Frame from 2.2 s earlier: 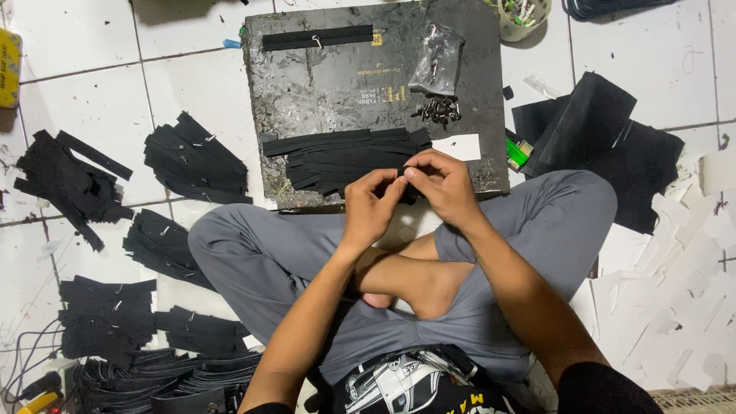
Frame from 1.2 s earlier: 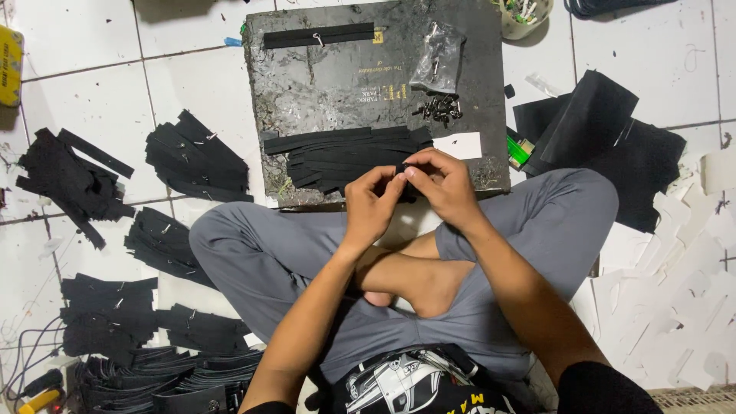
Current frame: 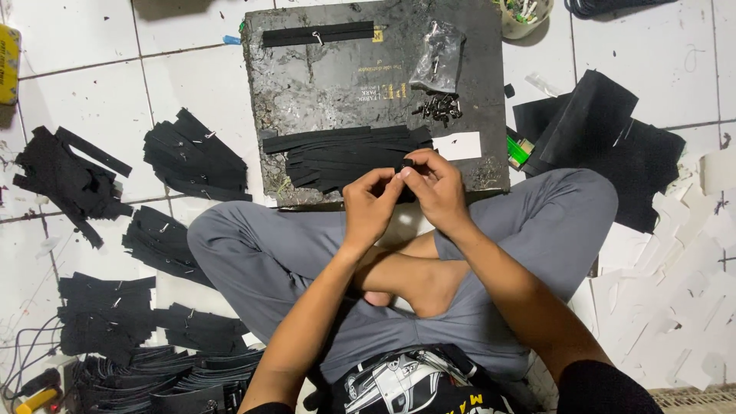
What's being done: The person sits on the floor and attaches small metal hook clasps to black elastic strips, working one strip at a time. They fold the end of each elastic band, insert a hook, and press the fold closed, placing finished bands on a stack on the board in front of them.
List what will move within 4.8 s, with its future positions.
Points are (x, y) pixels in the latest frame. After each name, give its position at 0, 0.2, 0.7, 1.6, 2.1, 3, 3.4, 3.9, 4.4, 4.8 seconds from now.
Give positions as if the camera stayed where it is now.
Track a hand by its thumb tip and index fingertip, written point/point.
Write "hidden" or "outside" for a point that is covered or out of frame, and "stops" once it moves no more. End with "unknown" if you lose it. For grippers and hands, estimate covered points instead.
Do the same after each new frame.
black zipper strip: (404, 184) (400, 184) (383, 180) (372, 171) (362, 167) (302, 69) (319, 60) stops
black zipper strip: hidden hidden hidden hidden hidden hidden hidden hidden (394, 149) (376, 162)
small metal zipper slider: hidden hidden (378, 173) (377, 175) (366, 169) (308, 69) (320, 60) stops
left hand: (399, 178)/(400, 178) (397, 174)/(398, 170) (352, 153)/(354, 149) (335, 150)/(337, 151) (319, 151)/(320, 151) (299, 98)/(285, 80) (264, 105)/(264, 94) (356, 174)/(351, 157) (364, 177)/(364, 182) (367, 152)/(373, 146)
right hand: (406, 169)/(406, 167) (400, 178)/(401, 177) (394, 188)/(387, 164) (393, 186)/(386, 174) (393, 176)/(384, 161) (341, 91)/(342, 71) (384, 129)/(378, 113) (397, 167)/(398, 158) (430, 157)/(432, 141) (390, 213)/(386, 176)

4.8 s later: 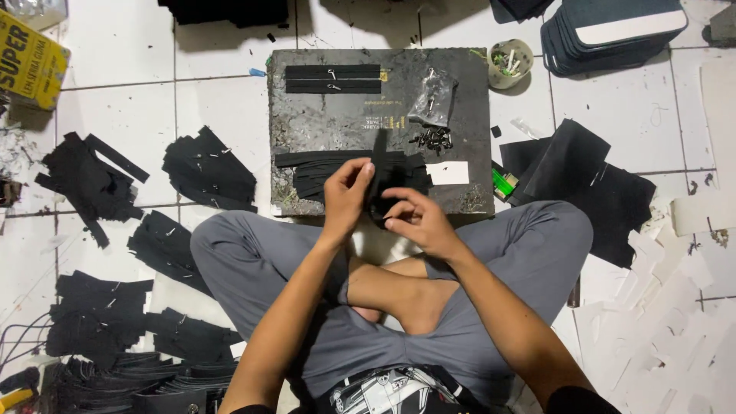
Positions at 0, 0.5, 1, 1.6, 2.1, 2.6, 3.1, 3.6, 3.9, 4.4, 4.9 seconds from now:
black zipper strip: (378, 178) (402, 209) (397, 210) (396, 204) (416, 197) (418, 193) (414, 192) (400, 203) (396, 206) (404, 202) (405, 201)
small metal zipper slider: hidden hidden hidden hidden hidden hidden (457, 145) (427, 177) (419, 179) (413, 183) (408, 189)
left hand: (371, 168)/(376, 164) (395, 211)/(395, 207) (395, 200)/(396, 200) (391, 194)/(394, 193) (412, 191)/(413, 192) (411, 185)/(413, 184) (404, 184)/(407, 184) (395, 186)/(400, 185) (399, 195)/(402, 191) (396, 193)/(396, 195) (396, 192)/(395, 195)
right hand: (389, 226)/(386, 192) (418, 193)/(416, 190) (407, 204)/(406, 196) (404, 199)/(404, 194) (417, 191)/(418, 185) (448, 156)/(451, 141) (461, 150)/(459, 147) (434, 178)/(425, 173) (425, 180)/(417, 174) (418, 182)/(414, 175) (413, 190)/(411, 184)

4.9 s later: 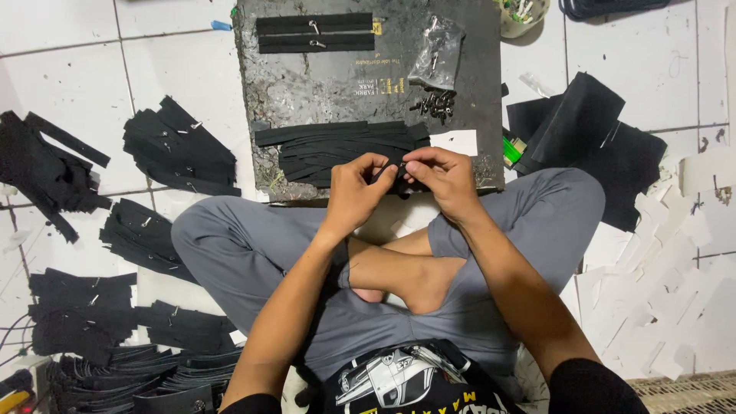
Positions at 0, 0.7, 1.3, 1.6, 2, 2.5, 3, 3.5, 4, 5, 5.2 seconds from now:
left hand: (390, 170)/(389, 172) (394, 173)/(392, 172) (396, 171)/(393, 172) (394, 172)/(392, 172) (399, 171)/(398, 171) (396, 170)/(399, 168) (397, 169)/(397, 169) (396, 169)/(396, 169) (399, 169)/(398, 171) (407, 176)/(409, 175) (405, 176)/(408, 174)

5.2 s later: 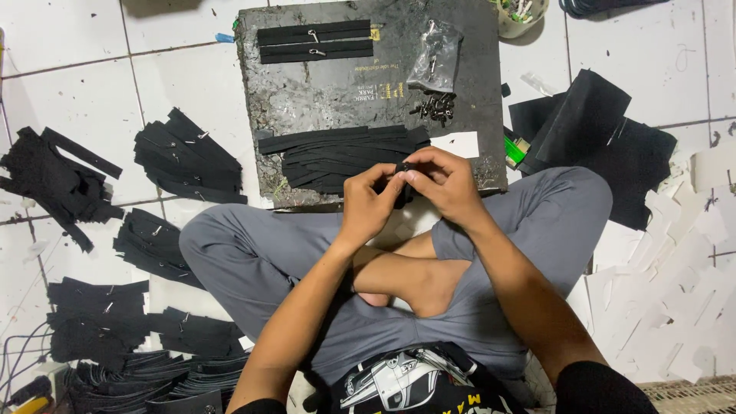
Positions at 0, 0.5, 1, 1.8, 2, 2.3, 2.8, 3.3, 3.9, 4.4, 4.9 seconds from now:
black zipper strip: (404, 184) (406, 185) (404, 182) (405, 181) (403, 180) (403, 181) (403, 182) (411, 182) (404, 179) (391, 174) (388, 172)
left hand: (402, 177)/(405, 175) (405, 178)/(406, 178) (402, 175)/(402, 177) (402, 172)/(405, 172) (402, 171)/(403, 171) (402, 173)/(403, 169) (403, 175)/(404, 174) (407, 178)/(409, 171) (397, 167)/(396, 156) (367, 153)/(373, 152) (377, 158)/(374, 155)
right hand: (402, 176)/(404, 165) (411, 172)/(409, 167) (406, 170)/(407, 161) (407, 166)/(408, 163) (406, 167)/(406, 160) (406, 167)/(406, 161) (406, 168)/(406, 164) (411, 164)/(410, 163) (406, 173)/(408, 171) (402, 182)/(397, 173) (398, 173)/(395, 171)

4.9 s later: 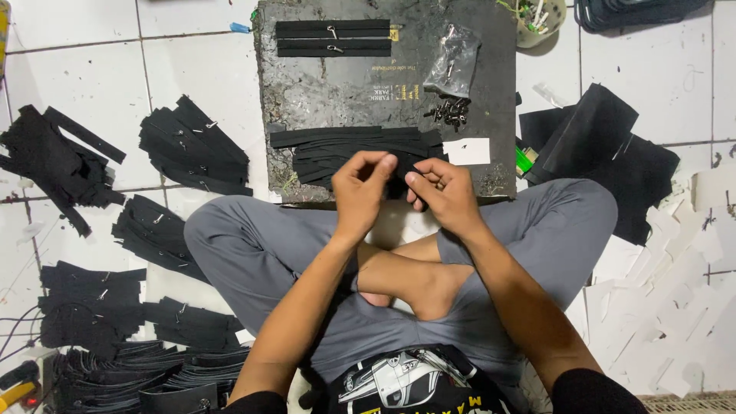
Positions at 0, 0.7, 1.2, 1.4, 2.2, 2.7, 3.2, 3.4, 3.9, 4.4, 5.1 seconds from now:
black zipper strip: (401, 176) (391, 165) (387, 162) (386, 160) (363, 129) (331, 46) stops
black zipper strip: hidden hidden hidden hidden hidden hidden hidden hidden hidden (380, 161) (400, 168)
small metal zipper slider: hidden hidden hidden hidden (364, 128) (331, 49) stops
left hand: (392, 161)/(390, 158) (368, 152)/(370, 151) (360, 151)/(362, 150) (354, 150)/(357, 149) (303, 116)/(298, 116) (269, 72)/(269, 60) (301, 86)/(293, 69) (297, 111)/(296, 96) (370, 161)/(374, 152) (338, 156)/(347, 147) (396, 168)/(399, 164)
right hand: (413, 177)/(409, 175) (406, 178)/(403, 175) (401, 176)/(398, 175) (401, 176)/(398, 176) (416, 138)/(417, 119) (388, 57)/(385, 37) (374, 99)/(370, 81) (404, 143)/(399, 134) (404, 174)/(409, 166) (406, 168)/(408, 167) (406, 205)/(413, 191)

